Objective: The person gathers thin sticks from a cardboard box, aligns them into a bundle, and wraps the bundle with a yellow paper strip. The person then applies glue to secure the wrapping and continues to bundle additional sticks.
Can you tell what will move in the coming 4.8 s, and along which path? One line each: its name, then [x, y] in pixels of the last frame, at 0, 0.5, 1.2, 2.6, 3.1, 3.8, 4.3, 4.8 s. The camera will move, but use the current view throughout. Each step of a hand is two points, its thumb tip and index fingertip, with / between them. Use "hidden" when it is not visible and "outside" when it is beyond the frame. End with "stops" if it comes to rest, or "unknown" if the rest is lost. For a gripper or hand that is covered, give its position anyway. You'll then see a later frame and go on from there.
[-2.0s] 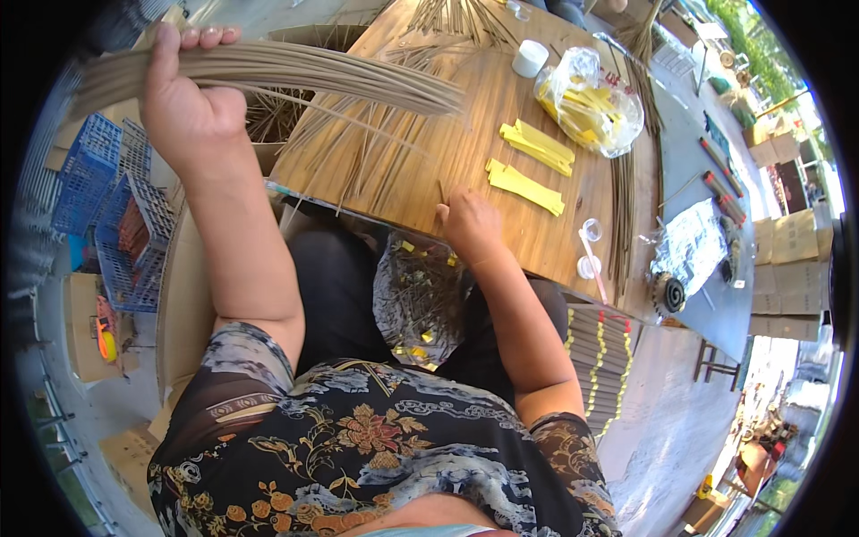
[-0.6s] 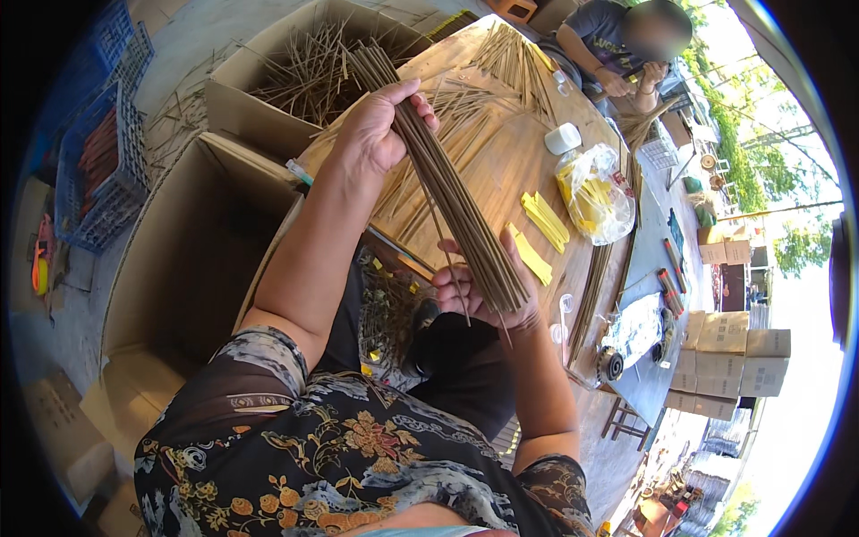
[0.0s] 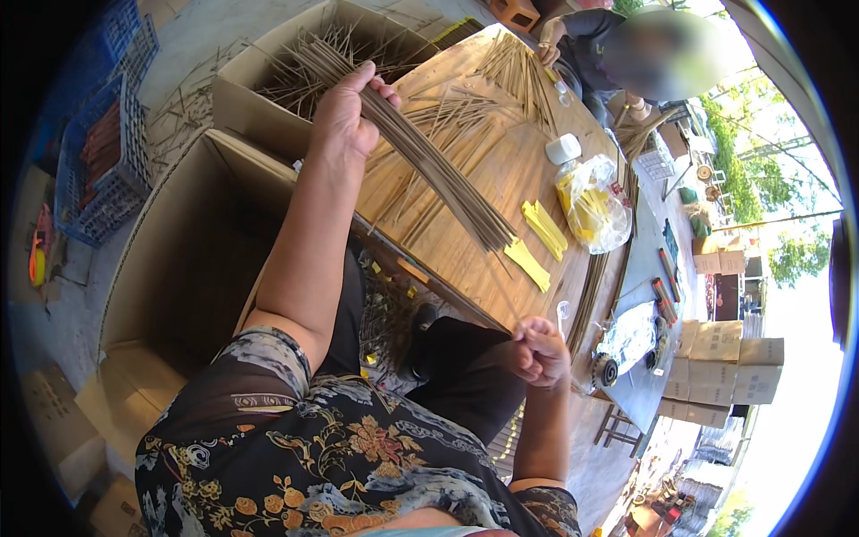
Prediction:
bundle of thin brown sticks: [409, 141] [413, 156] [421, 150] [557, 174] [567, 197] [540, 166] [501, 218] [477, 234]
left hand: [369, 62]/[369, 76] [378, 66]/[374, 79] [373, 67]/[373, 80] [605, 198]/[598, 181] [577, 234]/[579, 215] [569, 206]/[570, 180] [537, 198]/[531, 195] [508, 201]/[512, 191]
right hand: [533, 324]/[519, 328] [565, 119]/[517, 121] [544, 269]/[530, 275] [495, 209]/[512, 182] [510, 214]/[534, 187] [473, 218]/[485, 187] [454, 277]/[459, 277] [449, 281]/[451, 274]

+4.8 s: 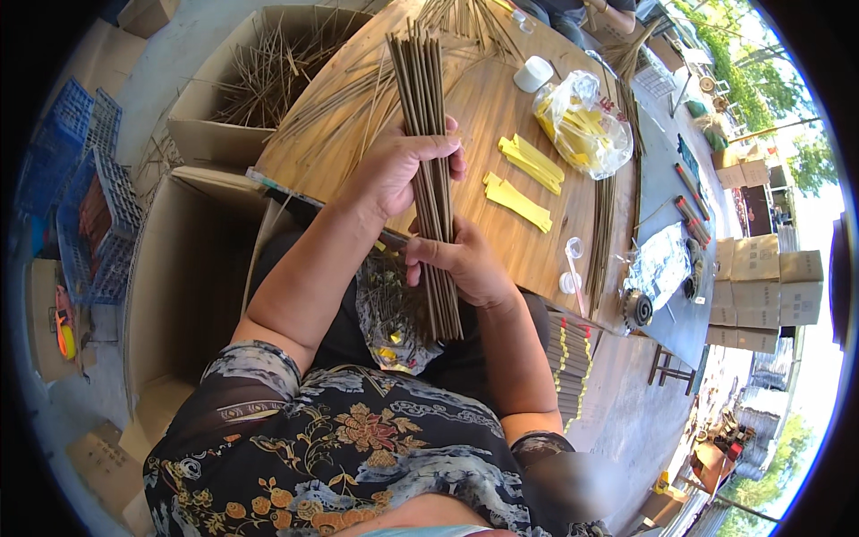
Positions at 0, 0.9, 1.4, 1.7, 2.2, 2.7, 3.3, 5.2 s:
bundle of thin brown sticks: [431, 185] [431, 196] [434, 193] [433, 194] [444, 184] [437, 188] [472, 190] [525, 153]
left hand: [456, 140]/[461, 128] [425, 154]/[461, 126] [436, 153]/[464, 127] [436, 156]/[465, 128] [403, 101]/[396, 76] [431, 130]/[429, 120] outside [570, 168]/[558, 153]
right hand: [411, 244]/[416, 236] [449, 220]/[418, 233] [436, 239]/[414, 238] [435, 234]/[414, 238] [425, 248]/[426, 239] [422, 256]/[426, 248] [462, 251]/[452, 237] [669, 162]/[692, 121]

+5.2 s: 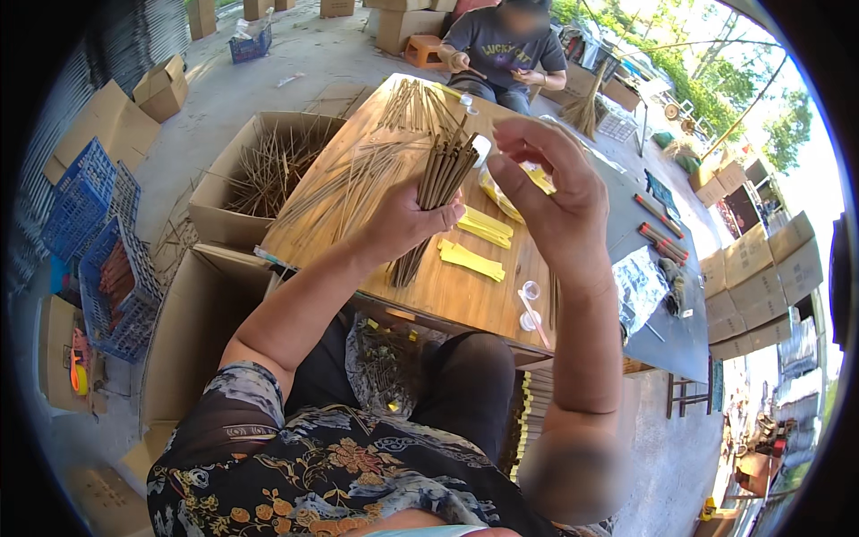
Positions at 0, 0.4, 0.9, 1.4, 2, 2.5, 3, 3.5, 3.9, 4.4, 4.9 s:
right hand: [495, 171]/[504, 136] [479, 159]/[484, 139] [485, 159]/[497, 151] [475, 152]/[460, 130] [472, 156]/[473, 153] [468, 123]/[463, 102] [483, 138]/[481, 130] [481, 146]/[486, 139] [487, 121]/[485, 104] [490, 160]/[491, 152] [481, 170]/[489, 159]

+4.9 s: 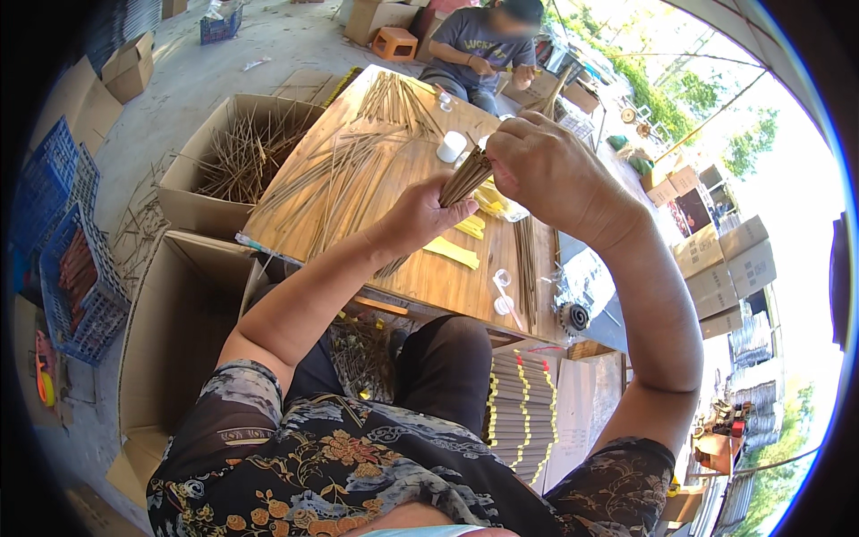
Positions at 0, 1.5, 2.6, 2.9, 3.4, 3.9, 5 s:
bundle of thin brown sticks: [435, 211] [434, 211] [423, 200] [418, 196] [401, 236] [383, 240] [344, 232]
left hand: [477, 205]/[466, 201] [476, 204]/[465, 199] [460, 192]/[450, 188] [449, 161]/[444, 164] [407, 184]/[417, 186] [385, 192]/[392, 195] [314, 166]/[316, 172]
right hand: [501, 169]/[507, 161] [489, 151]/[491, 143] [500, 205]/[512, 207] [415, 255]/[427, 223] [389, 273]/[392, 285] [394, 271]/[373, 281] [417, 288]/[420, 285]

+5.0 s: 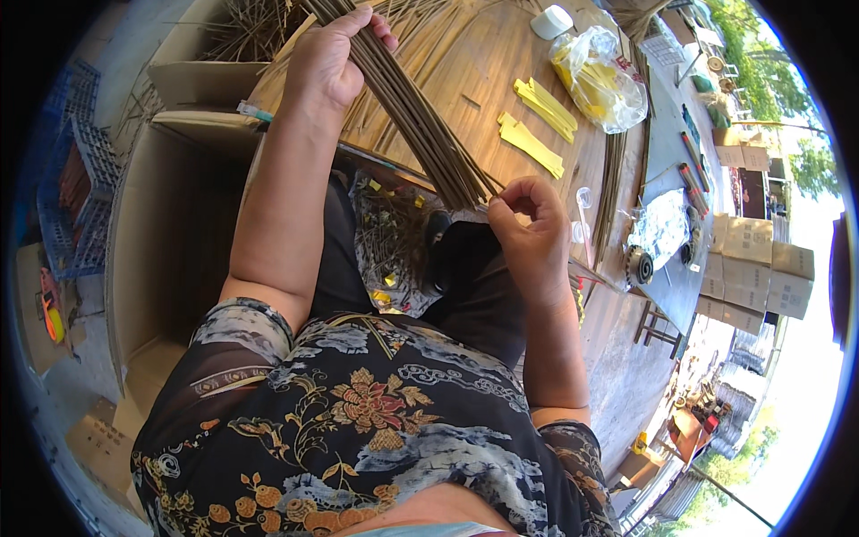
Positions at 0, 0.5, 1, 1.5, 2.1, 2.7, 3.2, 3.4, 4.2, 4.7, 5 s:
bundle of thin brown sticks: [400, 101] [402, 101] [414, 114] [414, 112] [392, 95] [390, 90] [413, 119] [414, 119] [414, 116] [416, 111] [414, 109]
short broken stick piece: hidden hidden hidden hidden [472, 206] [440, 270] hidden hidden hidden hidden hidden
left hand: [363, 8]/[366, 17] [386, 16]/[391, 21] [399, 21]/[407, 26] [409, 33]/[418, 37] [348, 9]/[356, 15] [345, 4]/[355, 12] [388, 19]/[418, 17] [386, 26]/[419, 17] [381, 38]/[414, 15] [391, 22]/[394, 16] [390, 25]/[390, 15]
right hand: [495, 201]/[500, 197] [453, 184]/[458, 138] [473, 175]/[466, 166] [460, 191]/[449, 158] [495, 209]/[488, 204] [493, 233]/[492, 213] [493, 180]/[467, 184] [497, 180]/[468, 185] [486, 194]/[465, 189] [473, 211]/[466, 194] [482, 197]/[469, 197]

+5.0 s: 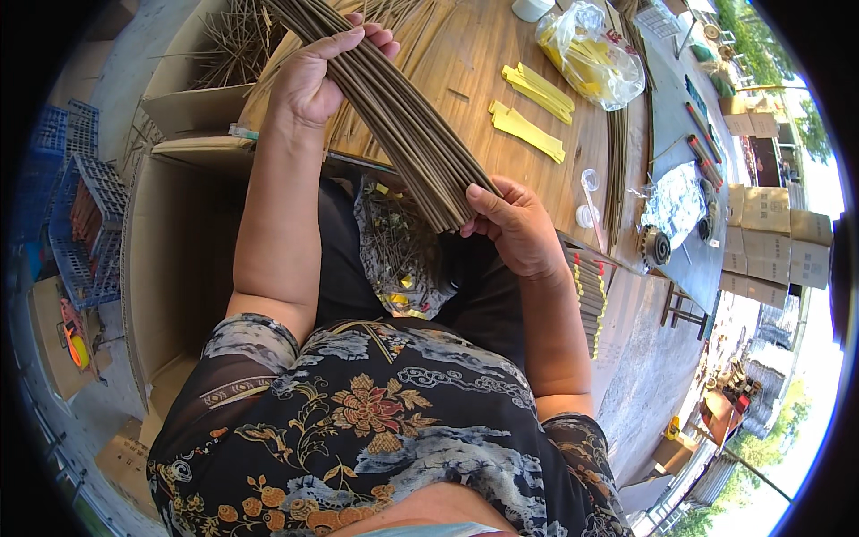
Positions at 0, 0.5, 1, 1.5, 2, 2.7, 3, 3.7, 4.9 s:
bundle of thin brown sticks: [392, 110] [391, 105] [388, 104] [388, 104] [386, 103] [354, 103] [396, 105] [427, 121] [422, 116]
left hand: [357, 31]/[356, 21] [356, 34]/[356, 19] [354, 35]/[358, 19] [356, 37]/[361, 21] [354, 36]/[355, 20] [322, 27]/[334, 8] [385, 52]/[398, 24] [431, 72]/[449, 67] [417, 91]/[454, 56]
right hand: [474, 189]/[462, 192] [479, 180]/[476, 179] [492, 170]/[483, 172] [496, 168]/[488, 172] [487, 179]/[484, 174] [515, 127]/[512, 132] [437, 89]/[409, 107] [438, 170]/[423, 174] [430, 189]/[414, 185]

